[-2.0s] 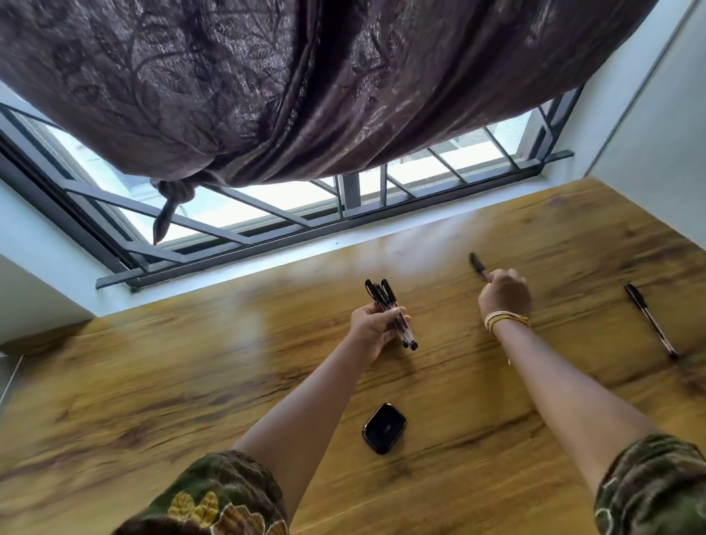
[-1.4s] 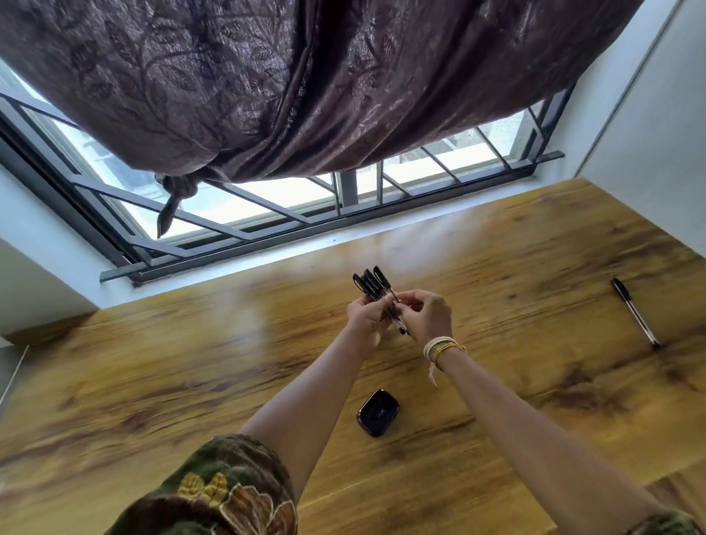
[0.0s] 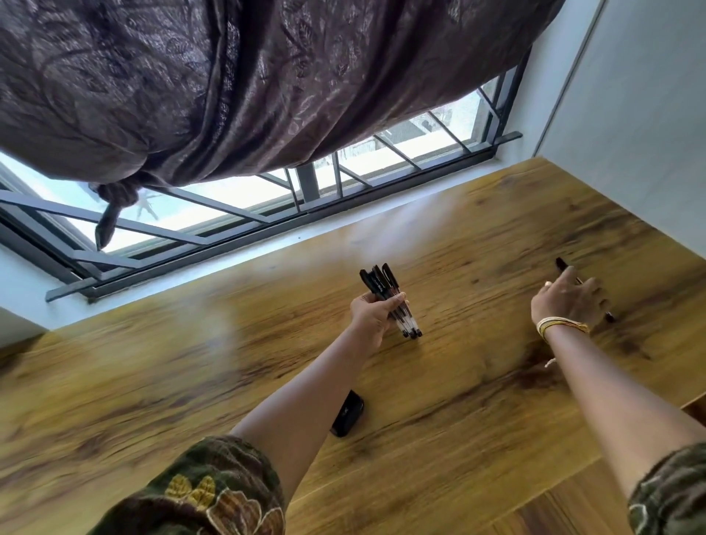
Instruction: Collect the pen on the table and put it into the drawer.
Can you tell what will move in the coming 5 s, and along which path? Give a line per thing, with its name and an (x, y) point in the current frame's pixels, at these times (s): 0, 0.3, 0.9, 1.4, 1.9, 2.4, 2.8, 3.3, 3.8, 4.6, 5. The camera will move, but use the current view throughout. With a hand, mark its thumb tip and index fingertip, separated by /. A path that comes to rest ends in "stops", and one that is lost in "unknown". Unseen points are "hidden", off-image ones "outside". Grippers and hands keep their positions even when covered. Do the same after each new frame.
bunch of black pens: (392, 301) (390, 302) (380, 318) (366, 359) (321, 471) outside outside outside outside outside outside
black capped pen: (585, 290) (548, 290) (394, 314) hidden hidden hidden hidden hidden hidden hidden hidden
left hand: (404, 300)/(395, 297) (402, 301)/(394, 298) (390, 316)/(387, 314) (376, 351)/(375, 345) (334, 462)/(338, 454) outside outside outside outside outside outside
right hand: (556, 289)/(574, 285) (547, 298)/(553, 293) (389, 311)/(392, 306) (404, 346)/(394, 345) (359, 509)/(351, 509) outside outside outside outside outside outside

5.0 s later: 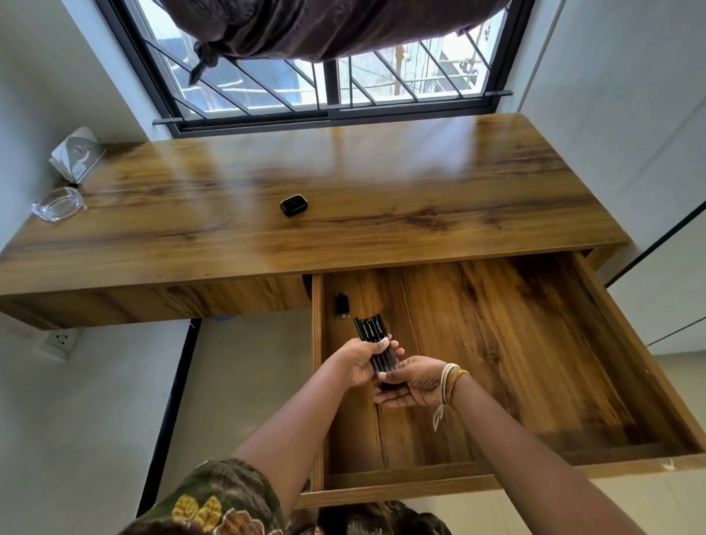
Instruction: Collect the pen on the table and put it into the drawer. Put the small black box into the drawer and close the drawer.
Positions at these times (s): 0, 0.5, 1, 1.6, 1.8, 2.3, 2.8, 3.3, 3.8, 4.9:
bunch of black pens: (379, 350) (368, 366) stops
small black box: (293, 205) (293, 205) (293, 205) (293, 205) (293, 205) (293, 205) (293, 205) (293, 205) (293, 202) (305, 300)
left hand: (388, 346)/(393, 344) (366, 366)/(352, 364) (356, 367)/(360, 367) (354, 367)/(346, 360) (354, 366)/(346, 359) (303, 283)/(300, 274) (212, 250)/(215, 242) (232, 262)/(223, 236) (241, 258)/(225, 225) (251, 309)/(234, 288)
right hand: (380, 380)/(375, 385) (363, 397)/(359, 397) (369, 400)/(377, 412) (385, 371)/(388, 367) (382, 371)/(384, 366) (344, 295)/(343, 290) (263, 254)/(260, 253) (261, 233)/(267, 225) (279, 210)/(289, 200) (308, 303)/(303, 294)

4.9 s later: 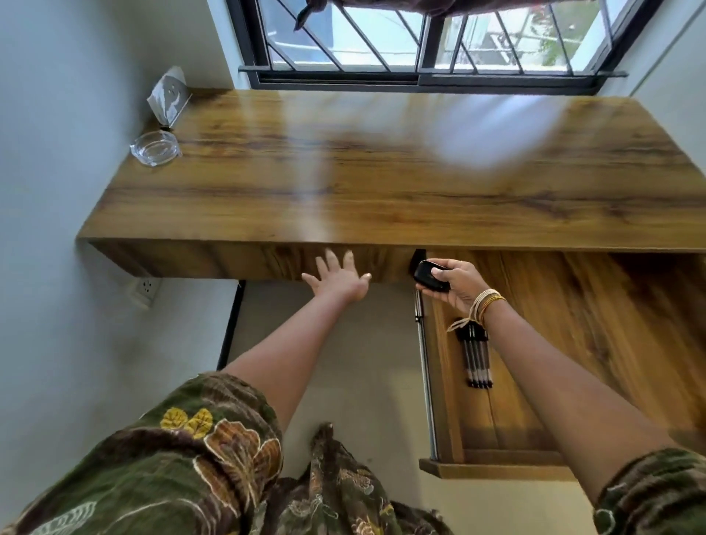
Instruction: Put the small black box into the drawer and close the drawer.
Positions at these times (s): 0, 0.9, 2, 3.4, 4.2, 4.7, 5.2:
small black box: (432, 276) (485, 416) (489, 420) (489, 420) (489, 420) (489, 420) hidden
wooden drawer: (579, 359) (579, 359) (579, 359) (542, 325) (523, 291) (516, 278) (511, 273)
left hand: (373, 279)/(350, 255) (456, 417)/(431, 388) (471, 439)/(440, 404) (577, 463)/(542, 455) (536, 348)/(512, 357) (547, 276)/(511, 288) (518, 231)/(497, 255)
right hand: (435, 279)/(428, 269) (480, 411)/(492, 409) (531, 428)/(538, 419) (657, 458)/(638, 446) (606, 349)/(593, 348) (580, 283)/(570, 287) (585, 223)/(565, 244)

